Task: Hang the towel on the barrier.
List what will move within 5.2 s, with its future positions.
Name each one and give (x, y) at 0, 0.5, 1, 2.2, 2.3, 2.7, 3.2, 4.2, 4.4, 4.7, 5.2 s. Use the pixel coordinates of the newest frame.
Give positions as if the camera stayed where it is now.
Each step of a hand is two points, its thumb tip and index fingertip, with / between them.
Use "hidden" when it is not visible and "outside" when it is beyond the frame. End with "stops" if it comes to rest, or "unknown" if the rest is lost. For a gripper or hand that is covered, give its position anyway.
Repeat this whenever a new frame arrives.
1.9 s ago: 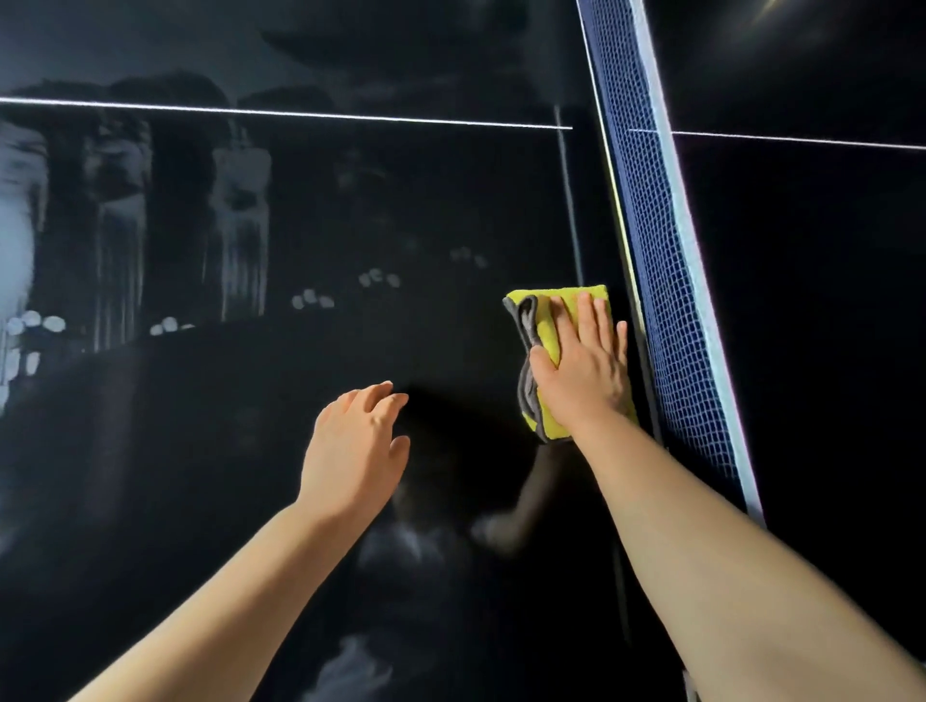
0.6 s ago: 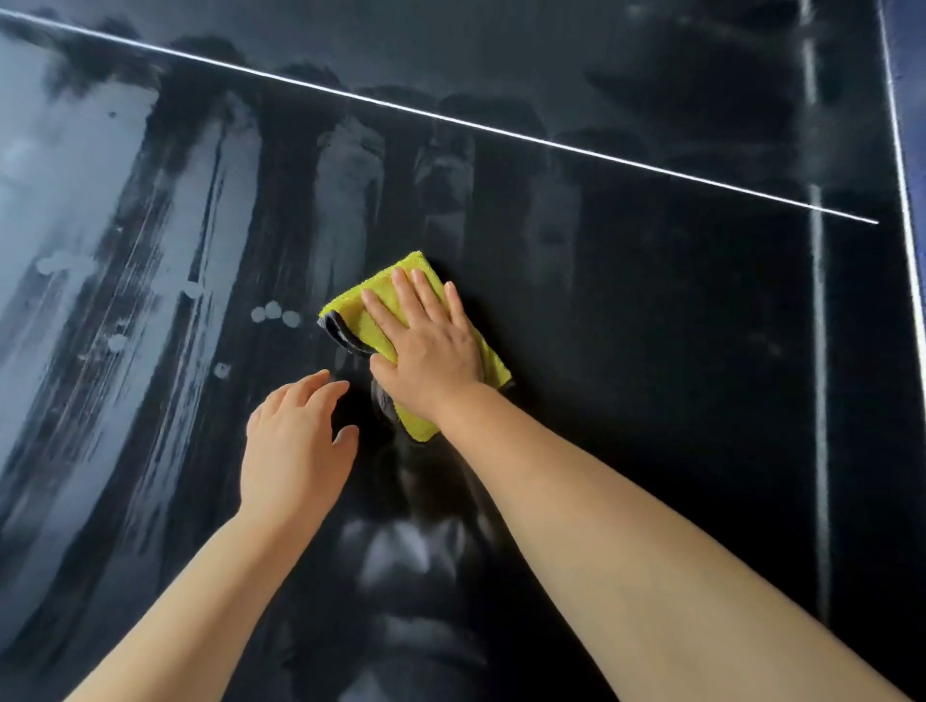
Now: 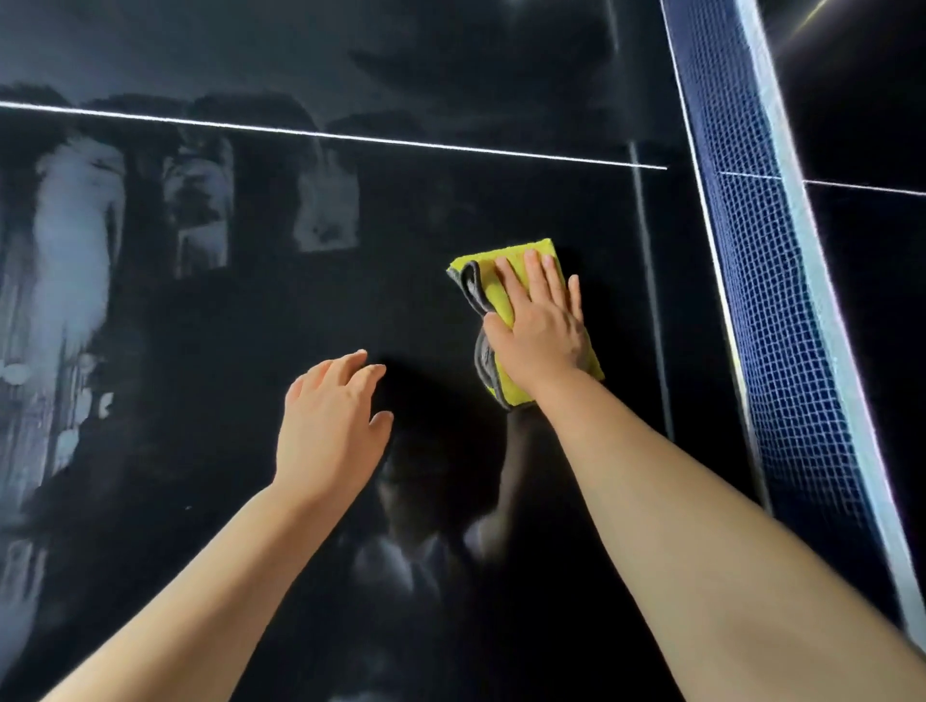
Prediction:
yellow towel with gray edging: (524, 321) (674, 318) (424, 266) (595, 240) (632, 239) (613, 213) (332, 172) (77, 567) outside outside outside
left hand: (378, 419)/(374, 371) (442, 393)/(438, 347) (259, 366)/(247, 319) (469, 294)/(460, 249) (490, 288)/(482, 242) (443, 280)/(433, 236) (211, 292)/(185, 247) outside outside outside outside
right hand: (494, 309)/(504, 252) (653, 296)/(686, 256) (378, 249)/(417, 195) (574, 222)/(593, 178) (614, 222)/(636, 181) (594, 192)/(633, 160) (288, 158)/(314, 106) (21, 588)/outside outside outside outside

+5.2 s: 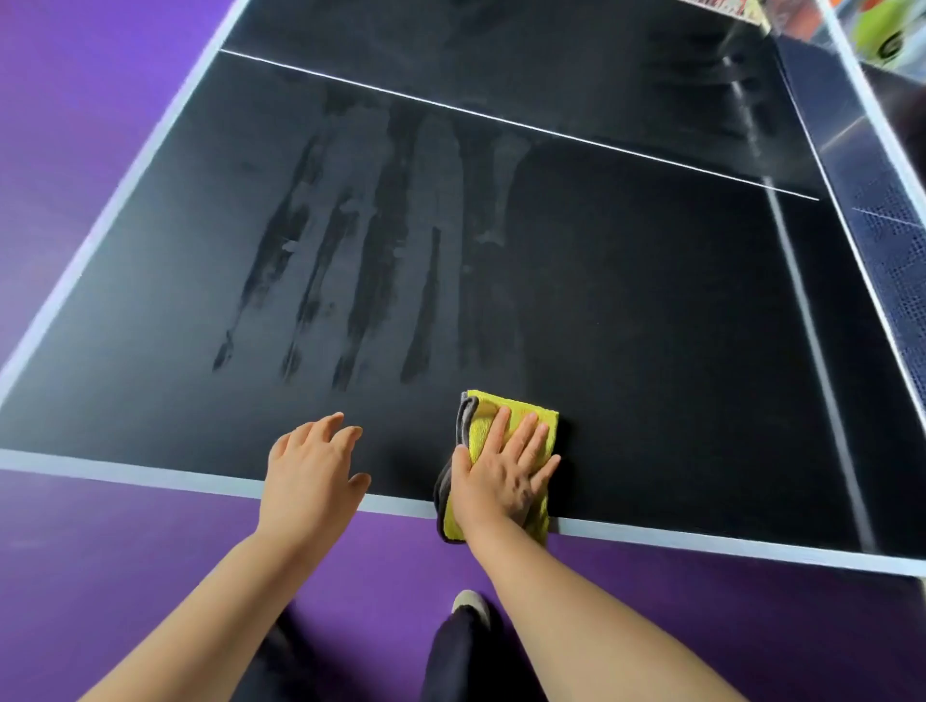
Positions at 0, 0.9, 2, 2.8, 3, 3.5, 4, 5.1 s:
yellow towel with gray edging: (499, 468) (35, 421) (537, 388) (224, 310) (105, 305) (148, 262) (386, 267) (244, 209)
left hand: (356, 494)/(346, 446) outside (361, 394)/(363, 353) (67, 326)/(78, 290) outside (33, 274)/(33, 238) (274, 260)/(280, 230) (98, 251)/(95, 223)
right hand: (463, 440)/(513, 404) outside/(7, 348) (516, 370)/(544, 332) (188, 292)/(227, 247) (58, 299)/(87, 243) (108, 259)/(122, 212) (356, 252)/(383, 231) (203, 198)/(231, 157)

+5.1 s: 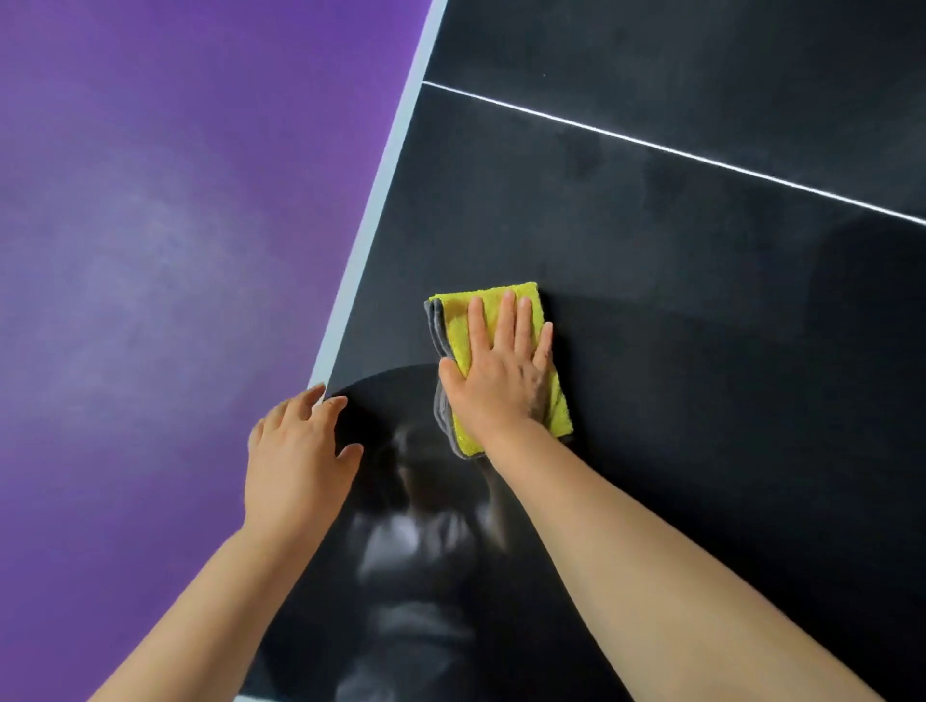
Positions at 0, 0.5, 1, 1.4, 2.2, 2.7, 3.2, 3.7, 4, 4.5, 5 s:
yellow towel with gray edging: (498, 369) (365, 353) (637, 325) (804, 339) (460, 268) (400, 226) (638, 263) (816, 297) (720, 248) (442, 170) (506, 184)
left hand: (349, 451)/(336, 403) (276, 446)/(266, 405) (509, 372)/(506, 333) (628, 363)/(630, 328) (348, 332)/(336, 293) (338, 325)/(324, 285) (557, 314)/(555, 276) (660, 311)/(662, 275) (564, 275)/(558, 242) (350, 228)/(336, 193) (434, 228)/(420, 187)
right hand: (448, 353)/(481, 293) (316, 358)/(316, 293) (606, 306)/(634, 256) (787, 315)/(827, 280) (414, 252)/(441, 193) (363, 215)/(366, 160) (614, 241)/(639, 194) (803, 272)/(840, 242) (700, 224)/(737, 189) (400, 150)/(423, 98) (479, 164)/(495, 114)

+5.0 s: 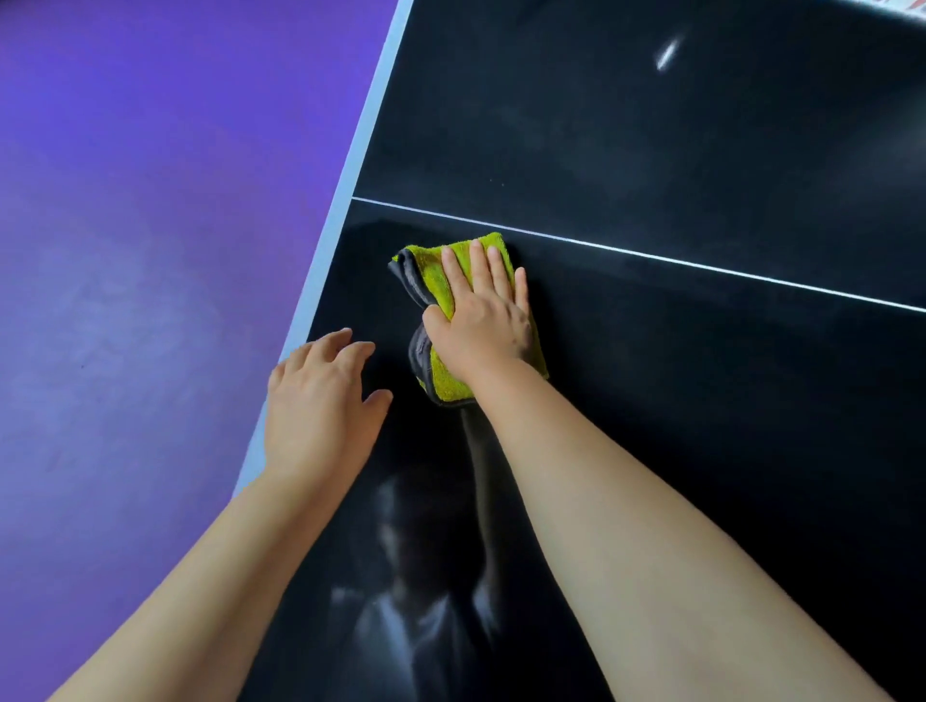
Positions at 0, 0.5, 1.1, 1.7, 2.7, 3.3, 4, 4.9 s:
yellow towel with gray edging: (469, 317) (791, 381) (823, 325) (530, 203) (280, 484) outside outside outside
left hand: (381, 388)/(363, 339) (649, 401)/(643, 356) (633, 363)/(627, 320) (379, 322)/(366, 276) (103, 569)/(87, 500) outside outside outside
right hand: (435, 298)/(451, 241) (775, 356)/(807, 314) (804, 299)/(849, 273) (494, 183)/(530, 142) (225, 505)/(217, 428) outside outside outside

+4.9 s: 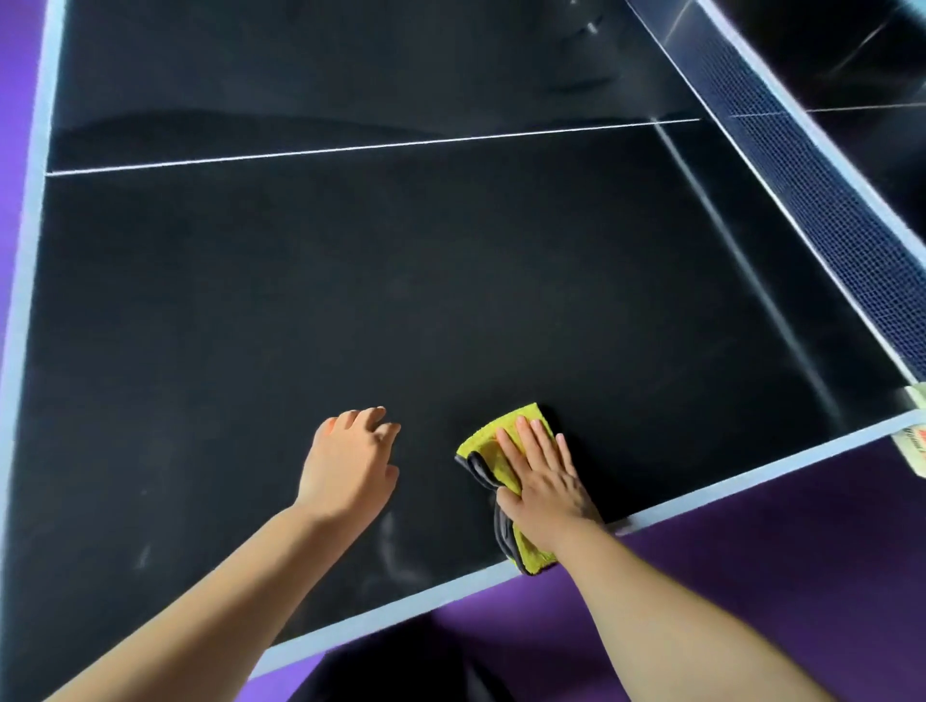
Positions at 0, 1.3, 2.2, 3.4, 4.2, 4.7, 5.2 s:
yellow towel with gray edging: (524, 485) (578, 375) (684, 434) (901, 396) (811, 262) (727, 154) (699, 122)
left hand: (374, 509)/(385, 455) (545, 430)/(521, 394) (663, 454)/(644, 412) (863, 411)/(840, 378) (796, 286)/(778, 260) (732, 240)/(721, 216) (695, 235)/(682, 211)
right hand: (505, 479)/(509, 420) (549, 377)/(550, 327) (661, 428)/(656, 381) (876, 387)/(890, 351) (793, 252)/(802, 220) (715, 144)/(721, 121) (687, 113)/(689, 93)

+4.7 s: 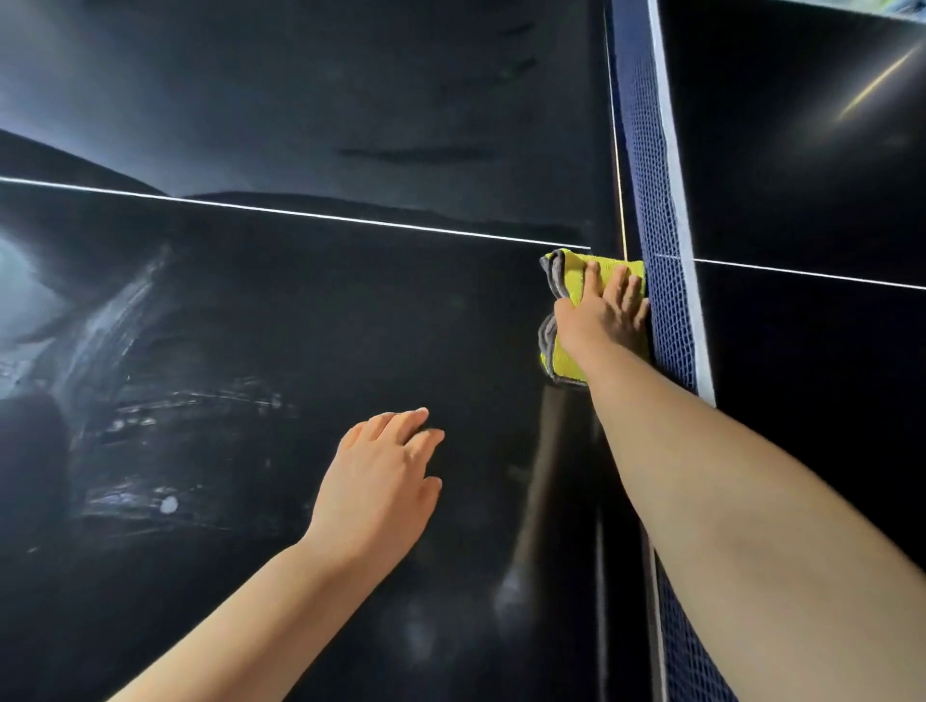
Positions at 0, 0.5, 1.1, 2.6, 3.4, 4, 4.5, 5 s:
yellow towel with gray edging: (593, 318) (582, 248) (453, 232) outside hidden hidden hidden hidden
left hand: (424, 510)/(429, 454) (378, 470)/(377, 416) (328, 441)/(322, 391) outside unknown
right hand: (568, 297)/(600, 259) (554, 230)/(578, 197) (420, 225)/(421, 185) outside unknown

